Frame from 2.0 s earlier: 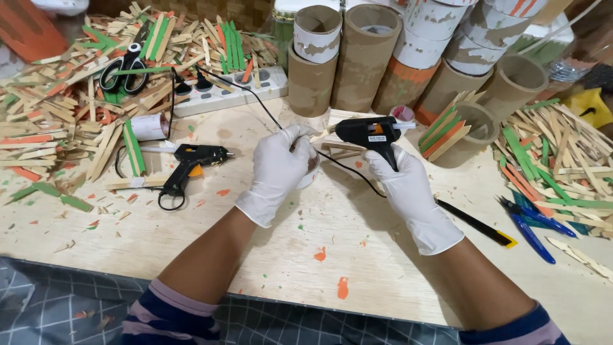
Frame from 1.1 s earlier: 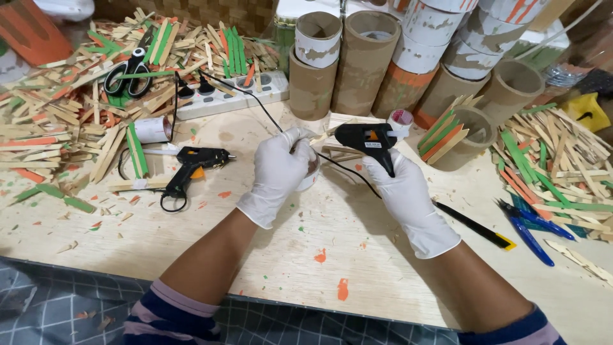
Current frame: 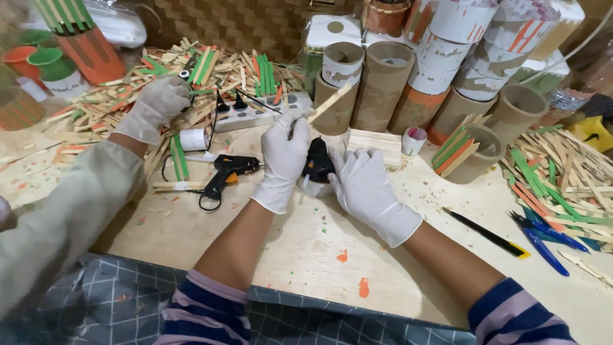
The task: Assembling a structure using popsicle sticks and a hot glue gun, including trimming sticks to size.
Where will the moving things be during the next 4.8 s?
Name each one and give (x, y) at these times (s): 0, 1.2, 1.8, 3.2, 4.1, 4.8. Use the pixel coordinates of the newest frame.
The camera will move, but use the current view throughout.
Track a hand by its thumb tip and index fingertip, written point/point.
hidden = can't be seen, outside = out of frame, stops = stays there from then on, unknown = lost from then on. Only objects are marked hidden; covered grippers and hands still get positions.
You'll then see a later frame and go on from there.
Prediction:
green popsicle stick: (327, 103) (569, 150) (555, 153) (494, 161) stops
cardboard tube covered with colored sticks: (467, 151) (482, 157) hidden (469, 164) (465, 170) (463, 170)
left hand: (303, 124)/(309, 112) (487, 176)/(500, 124) (510, 169)/(499, 155) (495, 169)/(489, 158) (501, 163)/(488, 159) (497, 161)/(486, 157)
right hand: (332, 180)/(334, 155) (545, 180)/(557, 172) (535, 181)/(548, 179) (492, 189)/(498, 184) stops

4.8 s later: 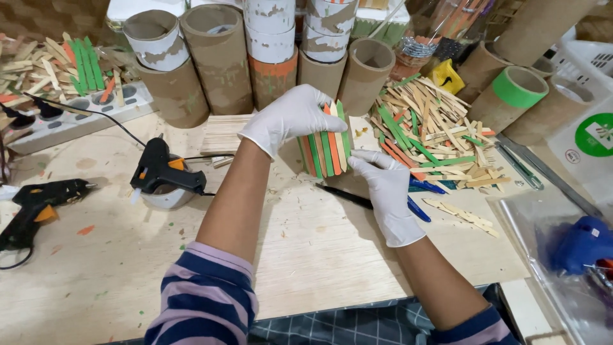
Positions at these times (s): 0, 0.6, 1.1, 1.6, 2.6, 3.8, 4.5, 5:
cardboard tube covered with colored sticks: (325, 143) (325, 142) (324, 145) (324, 146) (326, 144) (334, 123) (326, 123) (333, 124)
left hand: (344, 130)/(336, 127) (341, 130)/(335, 124) (340, 134)/(337, 126) (341, 136)/(338, 127) (337, 131)/(332, 126) (328, 138)/(330, 112) (300, 106)/(335, 92) (318, 86)/(317, 85)
right hand: (345, 160)/(350, 153) (349, 158)/(352, 146) (341, 158)/(339, 152) (343, 163)/(343, 153) (351, 160)/(350, 145) (376, 149)/(370, 138) (374, 148)/(366, 141) (369, 156)/(365, 160)

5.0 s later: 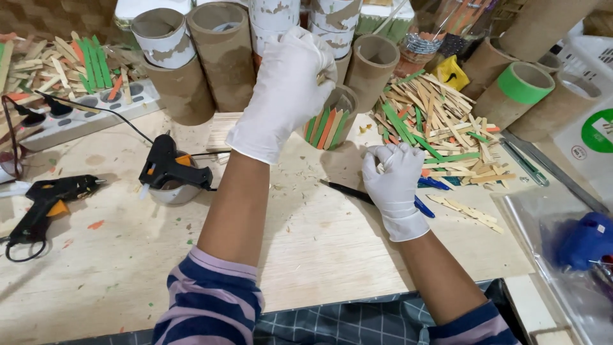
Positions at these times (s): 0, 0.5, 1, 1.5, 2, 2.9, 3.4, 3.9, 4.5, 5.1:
orange popsicle stick: hidden hidden hidden hidden (397, 145) (401, 123) (376, 132) (355, 111) (353, 117) (360, 137)
second orange popsicle stick: hidden hidden hidden hidden hidden (415, 113) (395, 129) (432, 131) hidden hidden
left hand: (324, 83)/(323, 83) (337, 85)/(324, 83) (317, 10)/(297, 39) outside/(270, 16) outside/(260, 5) (369, 88)/(371, 74) (368, 127)/(372, 120) (338, 93)/(344, 92) (339, 98)/(344, 101) (354, 120)/(362, 116)
right hand: (374, 153)/(370, 157) (357, 153)/(372, 175) (335, 171)/(357, 187) (373, 152)/(379, 166) (416, 156)/(436, 152) (405, 139)/(410, 134) (379, 149)/(390, 143) (411, 136)/(410, 139) (387, 142)/(370, 147) (360, 160)/(363, 157)

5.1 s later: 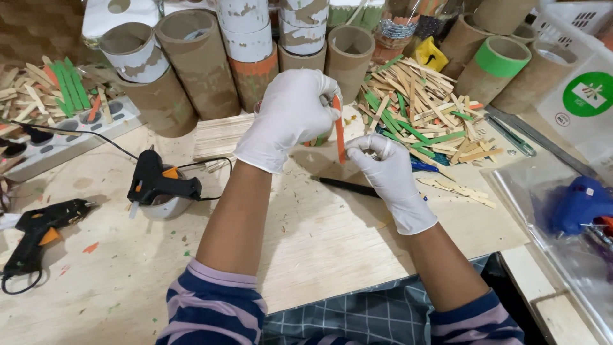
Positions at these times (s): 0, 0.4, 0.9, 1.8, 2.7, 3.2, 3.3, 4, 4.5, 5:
black hot glue gun: (154, 180) (154, 180) (154, 180) (154, 180) (154, 180) (154, 180) (154, 180) (154, 180) (148, 181) (227, 134)
orange popsicle stick: (339, 129) (343, 133) (351, 139) (341, 127) (340, 129) (342, 134) (335, 142) (111, 81) (104, 107) (150, 138)
left hand: (329, 113)/(337, 108) (340, 120)/(347, 106) (360, 130)/(371, 113) (339, 114)/(347, 105) (341, 122)/(344, 117) (343, 59)/(325, 87) (350, 100)/(307, 120) (111, 134)/(109, 123) (115, 144)/(109, 137) (150, 172)/(151, 162)
right hand: (342, 153)/(344, 149) (344, 154)/(346, 153) (348, 154)/(351, 156) (338, 160)/(345, 151) (344, 151)/(349, 143) (355, 139)/(356, 137) (356, 139)/(357, 139) (225, 169)/(218, 141) (169, 196)/(164, 157) (216, 148)/(225, 150)

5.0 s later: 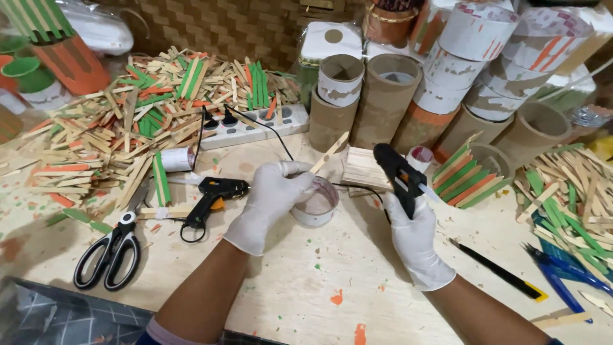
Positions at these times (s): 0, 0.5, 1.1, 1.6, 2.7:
black hot glue gun: (400, 175) (369, 191) (374, 186) stops
orange popsicle stick: (328, 155) (304, 172) (333, 173) stops
left hand: (318, 184)/(317, 174) (306, 180)/(309, 172) (314, 187)/(318, 181) (314, 190)/(318, 180) (315, 193)/(319, 182)
right hand: (384, 184)/(392, 188) (363, 202)/(368, 201) (369, 199)/(374, 212) stops

